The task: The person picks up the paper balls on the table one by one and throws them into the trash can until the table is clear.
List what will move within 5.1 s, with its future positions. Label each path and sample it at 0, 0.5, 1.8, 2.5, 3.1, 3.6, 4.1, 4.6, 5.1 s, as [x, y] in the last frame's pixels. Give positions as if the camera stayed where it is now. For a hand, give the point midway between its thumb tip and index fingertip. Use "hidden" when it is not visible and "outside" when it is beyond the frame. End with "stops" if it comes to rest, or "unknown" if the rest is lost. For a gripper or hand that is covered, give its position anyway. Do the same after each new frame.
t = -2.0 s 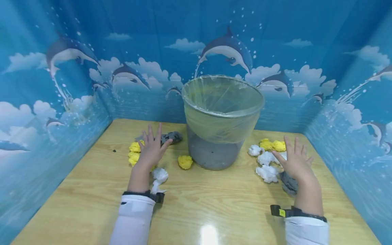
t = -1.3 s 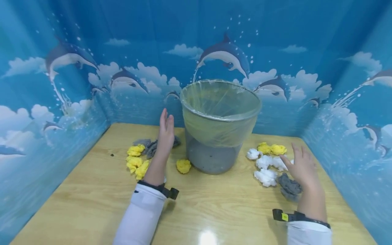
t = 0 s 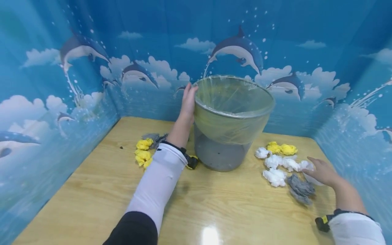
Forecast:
white crumpled paper ball: [309, 170] [306, 169] [306, 170] [310, 159] [313, 150] [304, 128] [294, 97] [275, 79] [258, 78]
right hand: [304, 163] [300, 165] [302, 171] unknown

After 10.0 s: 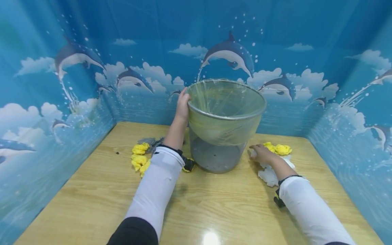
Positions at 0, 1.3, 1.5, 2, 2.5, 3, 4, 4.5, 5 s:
small white crumpled paper ball: [253, 154] [253, 155] [253, 154] [252, 150] [255, 146] [258, 139] [270, 112] [277, 91] [270, 82]
right hand: [249, 153] [249, 156] [249, 155] [249, 150] [251, 145] [254, 139] [266, 112] [272, 89] [266, 80]

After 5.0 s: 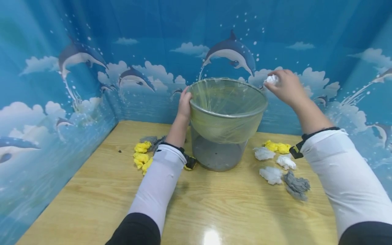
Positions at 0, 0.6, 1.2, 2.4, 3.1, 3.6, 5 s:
small white crumpled paper ball: [271, 80] [255, 83] [243, 85] hidden hidden hidden hidden
right hand: [267, 78] [250, 81] [237, 84] [232, 78] unknown

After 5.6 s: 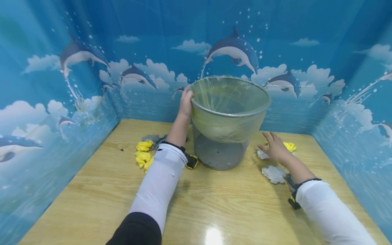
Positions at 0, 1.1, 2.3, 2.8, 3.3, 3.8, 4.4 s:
white crumpled paper ball: [263, 153] [261, 152] [258, 154] [258, 156] [258, 156] [258, 154] [262, 145]
right hand: [260, 139] [258, 150] [254, 155] [254, 156] [255, 158] [255, 156] [259, 147]

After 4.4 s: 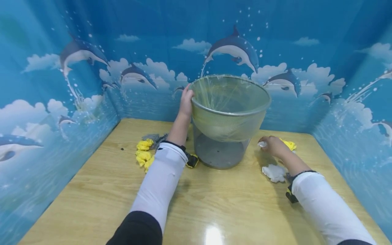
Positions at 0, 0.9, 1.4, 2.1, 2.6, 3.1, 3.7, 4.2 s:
white crumpled paper ball: [262, 144] [271, 115] [281, 91] [270, 72] [257, 72] [247, 74] [239, 79] hidden
right hand: [260, 146] [267, 116] [276, 89] [264, 70] [251, 70] [240, 72] [232, 75] unknown

